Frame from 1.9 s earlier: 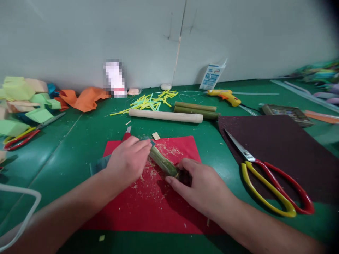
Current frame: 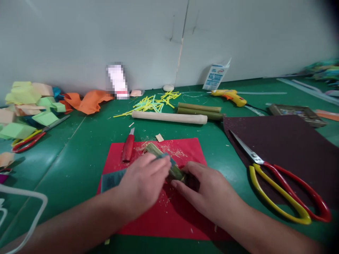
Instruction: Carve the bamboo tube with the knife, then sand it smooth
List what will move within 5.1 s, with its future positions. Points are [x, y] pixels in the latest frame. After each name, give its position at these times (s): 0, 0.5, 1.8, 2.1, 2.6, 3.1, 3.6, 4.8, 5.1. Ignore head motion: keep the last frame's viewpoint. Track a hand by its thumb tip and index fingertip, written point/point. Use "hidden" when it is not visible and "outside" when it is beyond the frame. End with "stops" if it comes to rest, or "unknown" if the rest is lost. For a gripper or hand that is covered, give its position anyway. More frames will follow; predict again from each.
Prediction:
blue-backed sandpaper strip: [122, 176] [106, 164] [113, 166] [108, 165] [119, 172] [113, 170] [110, 165] [106, 167] [107, 184]
left hand: [158, 165]/[168, 160] [152, 161]/[161, 156] [158, 166]/[167, 160] [155, 161]/[164, 155] [156, 164]/[165, 159] [154, 162]/[162, 156] [153, 154]/[160, 150] [156, 155]/[163, 149] [146, 136]/[149, 141]

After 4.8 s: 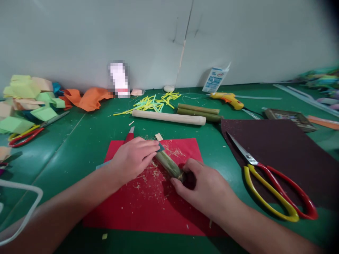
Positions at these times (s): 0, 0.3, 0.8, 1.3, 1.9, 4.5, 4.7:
blue-backed sandpaper strip: [106, 164] [107, 180] [110, 178] [116, 179] [119, 181] [120, 184] [120, 186]
left hand: [156, 153]/[162, 147] [146, 134]/[149, 139] [145, 138]/[157, 138] [143, 137]/[154, 141] [146, 139]/[155, 146] [148, 137]/[154, 140] [150, 139]/[155, 144]

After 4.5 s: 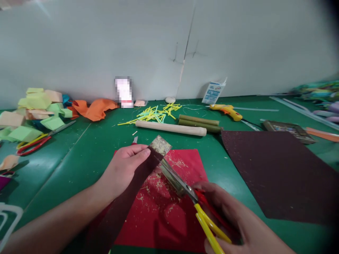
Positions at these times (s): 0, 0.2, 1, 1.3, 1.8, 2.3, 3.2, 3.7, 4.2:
blue-backed sandpaper strip: [126, 196] [126, 198] [126, 204] [126, 203] [125, 204] [123, 205] [125, 208] [132, 196] hidden
large scissors with red and yellow handles: hidden hidden [198, 202] [198, 203] [197, 204] [196, 202] hidden hidden [253, 183]
small dusty sandpaper piece: [160, 147] [162, 149] [170, 160] stops
left hand: [152, 150]/[158, 152] [153, 152]/[158, 156] [157, 159]/[162, 164] [157, 160]/[161, 167] [159, 160]/[163, 167] [158, 161]/[162, 168] [163, 170]/[164, 179] [156, 157]/[156, 164] [150, 158]/[153, 153]

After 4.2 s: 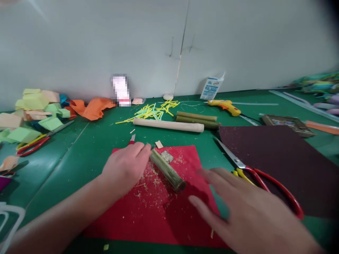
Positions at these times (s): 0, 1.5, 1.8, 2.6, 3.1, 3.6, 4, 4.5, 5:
blue-backed sandpaper strip: hidden [158, 165] [117, 186] [120, 187] [112, 177] [113, 181] [111, 174] [119, 184] [119, 182]
left hand: [147, 155]/[150, 150] [160, 179]/[168, 165] [159, 178]/[168, 165] [160, 177]/[169, 171] [159, 174]/[166, 168] [159, 174]/[166, 166] [157, 171]/[165, 165] [158, 173]/[166, 168] [160, 174]/[167, 169]
right hand: [191, 194]/[192, 175] [180, 189]/[184, 187] [179, 188]/[183, 186] [178, 187]/[184, 186] [177, 188]/[183, 186] stops

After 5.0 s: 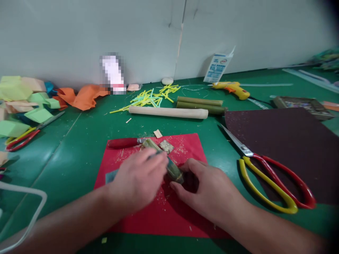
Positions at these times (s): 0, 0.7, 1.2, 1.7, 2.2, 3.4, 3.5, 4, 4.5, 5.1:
blue-backed sandpaper strip: [114, 176] [111, 173] [115, 177] [103, 166] [103, 166] [107, 169] [158, 150] [161, 153] [168, 163] [174, 171]
left hand: [159, 166]/[167, 160] [159, 164]/[165, 158] [157, 163]/[164, 157] [154, 159]/[161, 154] [158, 166]/[165, 160] [155, 157]/[160, 149] [152, 159]/[160, 146] [153, 166]/[165, 157] [154, 165]/[164, 158] [159, 169]/[167, 163]

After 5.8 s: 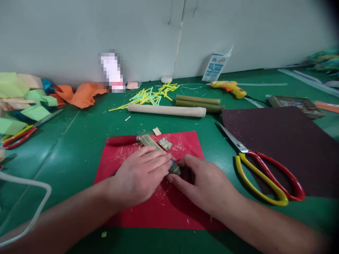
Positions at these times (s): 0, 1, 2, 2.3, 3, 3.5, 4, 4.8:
blue-backed sandpaper strip: [173, 167] [171, 167] [166, 161] [164, 156] [154, 144] [169, 163] [153, 143] [170, 165]
left hand: [156, 163]/[166, 158] [157, 165]/[167, 159] [155, 164]/[165, 158] [154, 161]/[164, 155] [154, 159]/[163, 153] [154, 161]/[164, 155] [151, 158]/[162, 152] [154, 164]/[164, 158]

